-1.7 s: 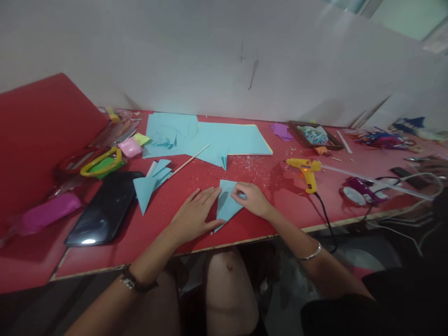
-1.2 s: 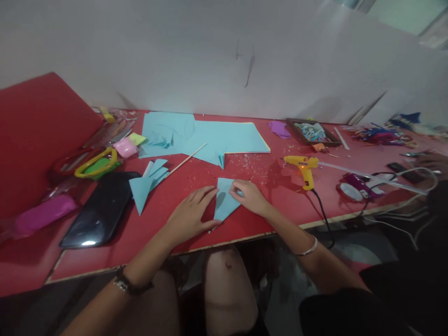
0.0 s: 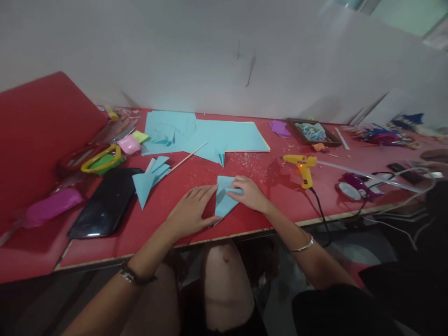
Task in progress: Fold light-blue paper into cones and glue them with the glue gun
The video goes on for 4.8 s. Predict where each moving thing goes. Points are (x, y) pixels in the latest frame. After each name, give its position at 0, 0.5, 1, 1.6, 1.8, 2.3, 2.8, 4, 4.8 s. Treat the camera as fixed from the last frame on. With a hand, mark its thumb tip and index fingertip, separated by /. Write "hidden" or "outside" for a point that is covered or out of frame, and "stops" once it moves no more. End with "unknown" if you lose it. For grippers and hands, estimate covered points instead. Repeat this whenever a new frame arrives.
left hand: (220, 217)/(218, 188) (219, 212)/(218, 188) (218, 215)/(218, 187) (220, 221)/(218, 187) (220, 221)/(218, 187) (220, 223)/(224, 197) (220, 223)/(225, 199) (218, 225)/(226, 199) (214, 226)/(225, 195)
right hand: (227, 192)/(235, 195) (226, 191)/(230, 194) (225, 190)/(230, 193) (226, 189)/(231, 191) (226, 188)/(231, 191) (226, 189)/(230, 190) (227, 188)/(230, 190) (237, 222)/(223, 219) (257, 196)/(250, 188)

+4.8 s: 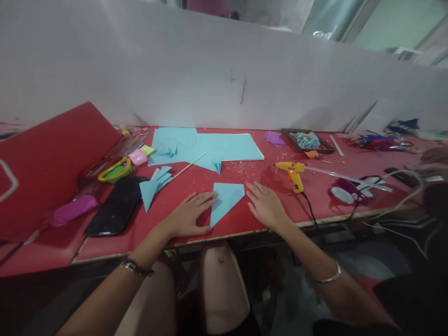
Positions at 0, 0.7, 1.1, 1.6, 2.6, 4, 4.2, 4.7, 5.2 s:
light-blue folded paper sheet: (224, 201) (231, 198) (230, 204) (225, 207) (222, 211) (221, 210) (221, 210) (223, 209) (219, 209)
left hand: (209, 228)/(220, 200) (219, 224)/(223, 202) (202, 206)/(204, 195) (214, 239)/(223, 215) (212, 218)/(210, 219) (205, 216)/(200, 219) (201, 215)/(205, 206) (202, 229)/(219, 223) (188, 228)/(207, 223)
right hand: (250, 201)/(244, 193) (229, 218)/(232, 203) (237, 220)/(233, 203) (222, 237)/(222, 211) (226, 217)/(229, 219) (228, 213)/(232, 218) (229, 213)/(232, 218) (228, 213)/(231, 216) (213, 233)/(207, 221)

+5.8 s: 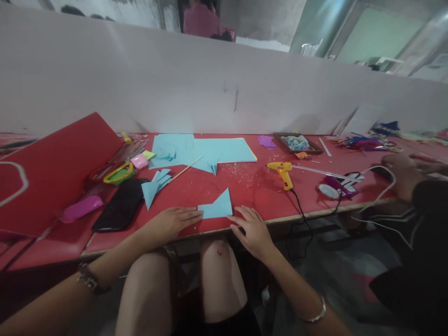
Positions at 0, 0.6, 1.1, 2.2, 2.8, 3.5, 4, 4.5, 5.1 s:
light-blue folded paper sheet: (218, 207) (216, 207) (212, 205) (221, 198) (220, 195) stops
left hand: (181, 224)/(203, 219) (183, 225)/(203, 218) (183, 213)/(198, 204) (213, 200)/(216, 189) (217, 196)/(216, 186) (216, 196)/(216, 184) (217, 196)/(216, 184) (217, 195)/(217, 184) (217, 195)/(220, 185)
right hand: (233, 225)/(228, 216) (223, 219)/(216, 202) (223, 206)/(212, 199) (219, 182)/(218, 181) (222, 184)/(220, 182) (222, 186)/(222, 181) (226, 189)/(222, 182) (225, 190)/(226, 181) (228, 191)/(224, 185)

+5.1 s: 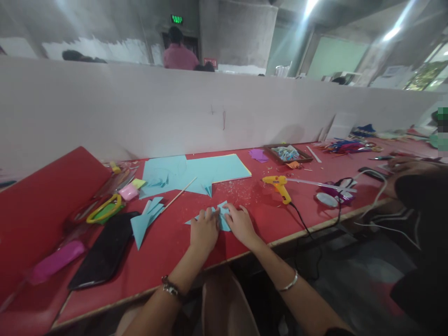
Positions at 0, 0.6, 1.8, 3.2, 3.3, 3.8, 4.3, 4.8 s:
light-blue folded paper sheet: (216, 218) (214, 219) (215, 221) (207, 218) (207, 216) (208, 215) (214, 240) (219, 240)
light-blue paper offcut strip: (224, 216) (227, 217) (242, 220) (165, 180) (172, 179) stops
left hand: (216, 220)/(218, 208) (217, 221)/(218, 208) (217, 221)/(219, 208) (163, 171)/(161, 170) (168, 172)/(165, 169) (196, 235)/(210, 211) (198, 242)/(211, 239) (207, 255)/(218, 242)
right hand: (227, 214)/(222, 208) (228, 218)/(225, 212) (246, 222)/(240, 222) (217, 230)/(214, 208) (220, 227)/(214, 208) (224, 224)/(215, 224) (220, 229)/(219, 232) (235, 242)/(225, 243)

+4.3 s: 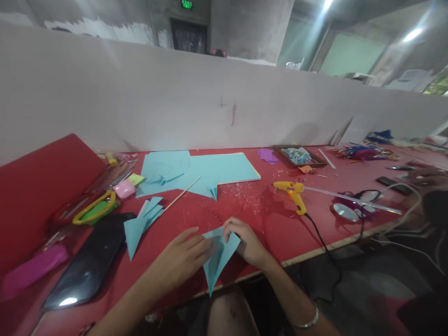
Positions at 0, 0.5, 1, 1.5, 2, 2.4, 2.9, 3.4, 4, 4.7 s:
light-blue folded paper sheet: (219, 254) (224, 254) (220, 247) (217, 242) (217, 243) (218, 243) (217, 244) (215, 245) (214, 243) (216, 239)
left hand: (200, 255)/(216, 252) (210, 270)/(223, 256) (203, 264)/(217, 256) (206, 250)/(201, 260) (203, 248)/(200, 259) (202, 248)/(199, 258) (201, 250)/(199, 254) (195, 252)/(203, 247) (181, 261)/(207, 246) (215, 300)/(224, 254)
right hand: (226, 241)/(226, 246) (244, 259)/(232, 259) (240, 251)/(230, 254) (230, 239)/(233, 249) (229, 237)/(235, 245) (228, 238)/(235, 244) (228, 237)/(234, 244) stops

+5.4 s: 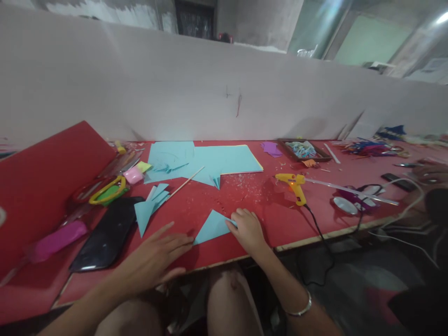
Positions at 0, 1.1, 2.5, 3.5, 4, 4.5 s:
light-blue folded paper sheet: (214, 227) (220, 226) (217, 221) (214, 212) (218, 207) (211, 204)
left hand: (187, 268)/(197, 252) (209, 236)/(219, 221) (205, 216)/(211, 196) (201, 199)/(199, 204) (201, 197)/(198, 203) (207, 196)/(199, 208)
right hand: (228, 221)/(233, 224) (231, 246)/(223, 235) (235, 230)/(224, 211) (224, 192)/(228, 200) (229, 187)/(231, 194) (210, 194)/(209, 198)

